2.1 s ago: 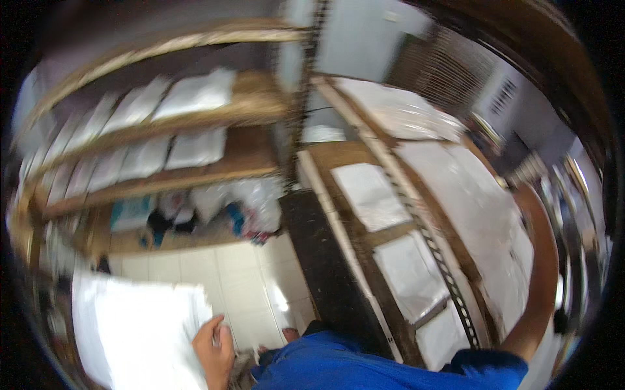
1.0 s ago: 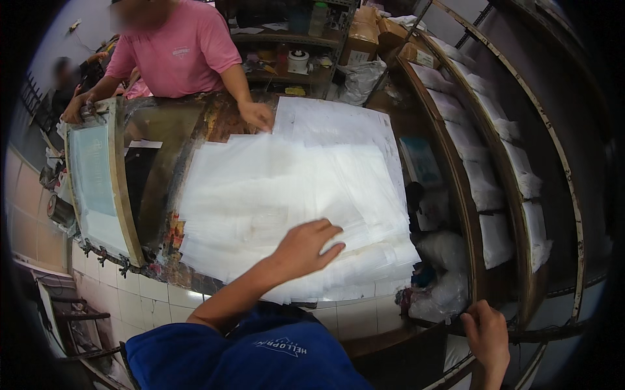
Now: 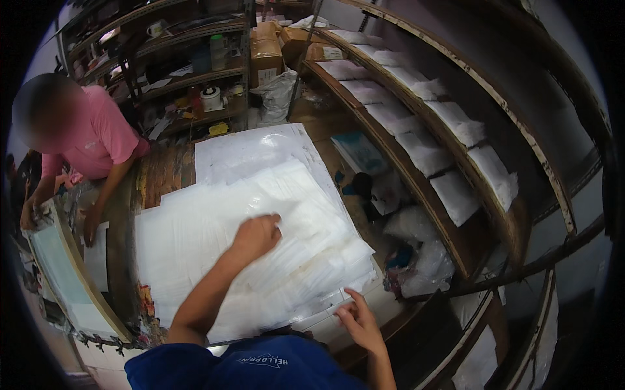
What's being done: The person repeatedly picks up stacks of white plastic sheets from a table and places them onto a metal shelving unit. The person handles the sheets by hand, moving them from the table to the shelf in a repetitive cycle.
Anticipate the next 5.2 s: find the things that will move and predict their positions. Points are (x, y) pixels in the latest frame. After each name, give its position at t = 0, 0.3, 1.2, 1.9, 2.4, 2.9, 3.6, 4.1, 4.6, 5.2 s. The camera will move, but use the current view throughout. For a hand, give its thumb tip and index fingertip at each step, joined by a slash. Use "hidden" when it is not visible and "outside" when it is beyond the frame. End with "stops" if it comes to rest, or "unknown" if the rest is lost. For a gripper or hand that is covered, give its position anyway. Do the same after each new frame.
white printed plastic sheet: (259, 202) (302, 256) (366, 304) (538, 323) outside outside hidden hidden hidden hidden
white printed plastic sheet: hidden hidden hidden hidden hidden hidden (187, 234) (202, 225) (255, 208) (446, 359)
left hand: (274, 231)/(277, 223) (318, 305)/(321, 294) (341, 277)/(359, 278) (342, 298)/(348, 310) (348, 300)/(354, 310) (350, 306)/(354, 315) (326, 311)/(333, 306) (246, 218)/(244, 208) (278, 239)/(280, 235) outside
right hand: (341, 312)/(344, 294) (323, 293)/(319, 281) (402, 329)/(398, 331) (532, 312)/(533, 307) unknown

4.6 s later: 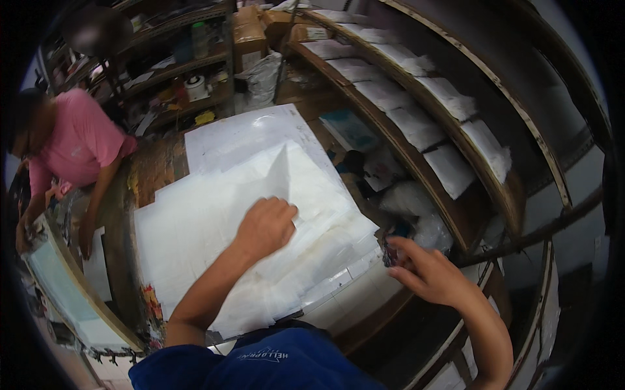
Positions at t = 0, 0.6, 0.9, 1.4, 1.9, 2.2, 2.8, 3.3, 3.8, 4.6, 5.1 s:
white printed plastic sheet: (262, 191) (468, 329) outside hidden hidden hidden hidden hidden hidden hidden hidden
white printed plastic sheet: hidden hidden hidden hidden hidden hidden hidden (139, 258) (197, 225) (312, 221) (408, 212)
left hand: (287, 221)/(289, 217) outside outside outside outside outside (337, 387)/(343, 381) (296, 362)/(298, 355) (251, 224)/(246, 212) (236, 167)/(232, 163) (370, 224)/(373, 217)
right hand: (394, 274)/(394, 245) (494, 342)/(493, 333) unknown

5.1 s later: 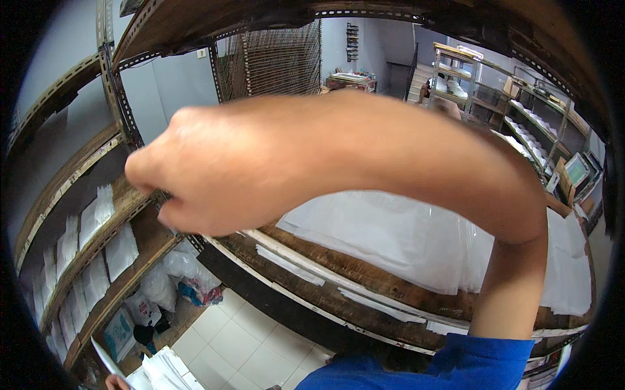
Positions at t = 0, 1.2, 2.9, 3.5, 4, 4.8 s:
white printed plastic sheet: (107, 359) (347, 139) hidden hidden hidden hidden
left hand: (122, 384)/(120, 379) (210, 320)/(207, 309) (240, 382)/(235, 377) outside outside outside
right hand: (185, 207)/(174, 189) (417, 124)/(417, 130) (375, 236)/(365, 215) outside (187, 385)/(178, 374) outside

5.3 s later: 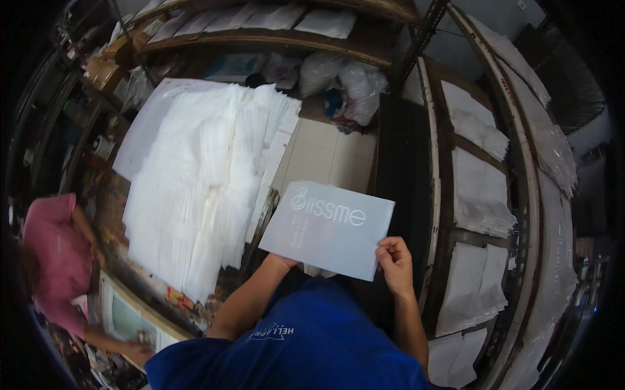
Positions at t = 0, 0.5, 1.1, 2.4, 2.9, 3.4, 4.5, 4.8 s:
white printed plastic sheet: (327, 229) (351, 263) (346, 260) hidden hidden hidden hidden hidden
white printed plastic sheet: hidden hidden hidden hidden (172, 195) (177, 175) (529, 376) (528, 383)
left hand: (294, 211)/(314, 204) (309, 239)/(328, 231) (296, 238)/(308, 236) (286, 228)/(295, 230) (180, 162)/(177, 153) (179, 157)/(179, 152) (350, 310)/(371, 309) (354, 272)/(364, 270)
right hand: (379, 249)/(381, 245) (397, 278)/(397, 274) (371, 251)/(371, 230) unknown

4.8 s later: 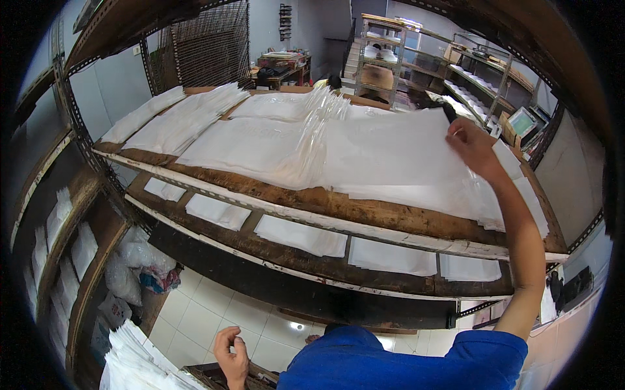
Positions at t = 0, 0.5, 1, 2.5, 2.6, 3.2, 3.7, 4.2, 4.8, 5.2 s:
white printed plastic sheet: (395, 149) (398, 165) (387, 163) stops
white printed plastic sheet: hidden hidden hidden outside outside (142, 350) (391, 147) (474, 158) hidden hidden
left hand: (237, 340)/(237, 332) (253, 335)/(253, 328) (252, 336)/(252, 328) outside outside (210, 368)/(202, 363) (246, 349)/(234, 334) (304, 326)/(302, 325) (309, 329)/(307, 330) (280, 339)/(278, 338)
right hand: (450, 140)/(452, 137) (448, 157)/(450, 153) (455, 157)/(455, 143) (282, 330)/(286, 329) (282, 334)/(286, 333) (184, 367)/(178, 363) (475, 103)/(468, 88) (509, 155)/(510, 151) (521, 142)/(521, 137) unknown

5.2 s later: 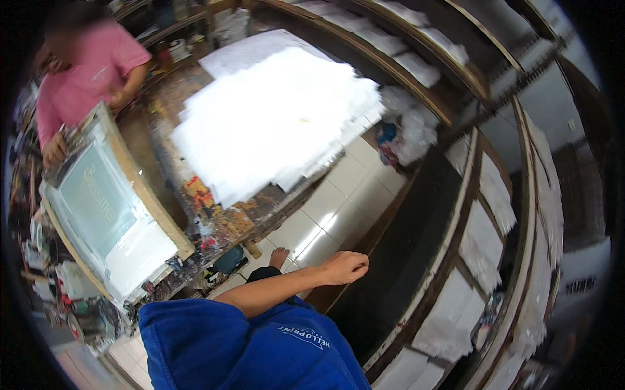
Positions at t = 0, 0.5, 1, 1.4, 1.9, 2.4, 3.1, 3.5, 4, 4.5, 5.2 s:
white printed plastic sheet: hidden hidden (156, 145) (156, 145) (257, 109) (355, 105) outside hidden outside hidden hidden
left hand: (366, 269)/(365, 266) (335, 212)/(333, 207) (322, 187)/(319, 183) (294, 103)/(289, 100) (278, 90)/(271, 89) (351, 119)/(350, 120) (434, 279)/(437, 279) (384, 311)/(383, 308) (382, 322)/(378, 318) (382, 295)/(380, 290) (331, 201)/(328, 197)

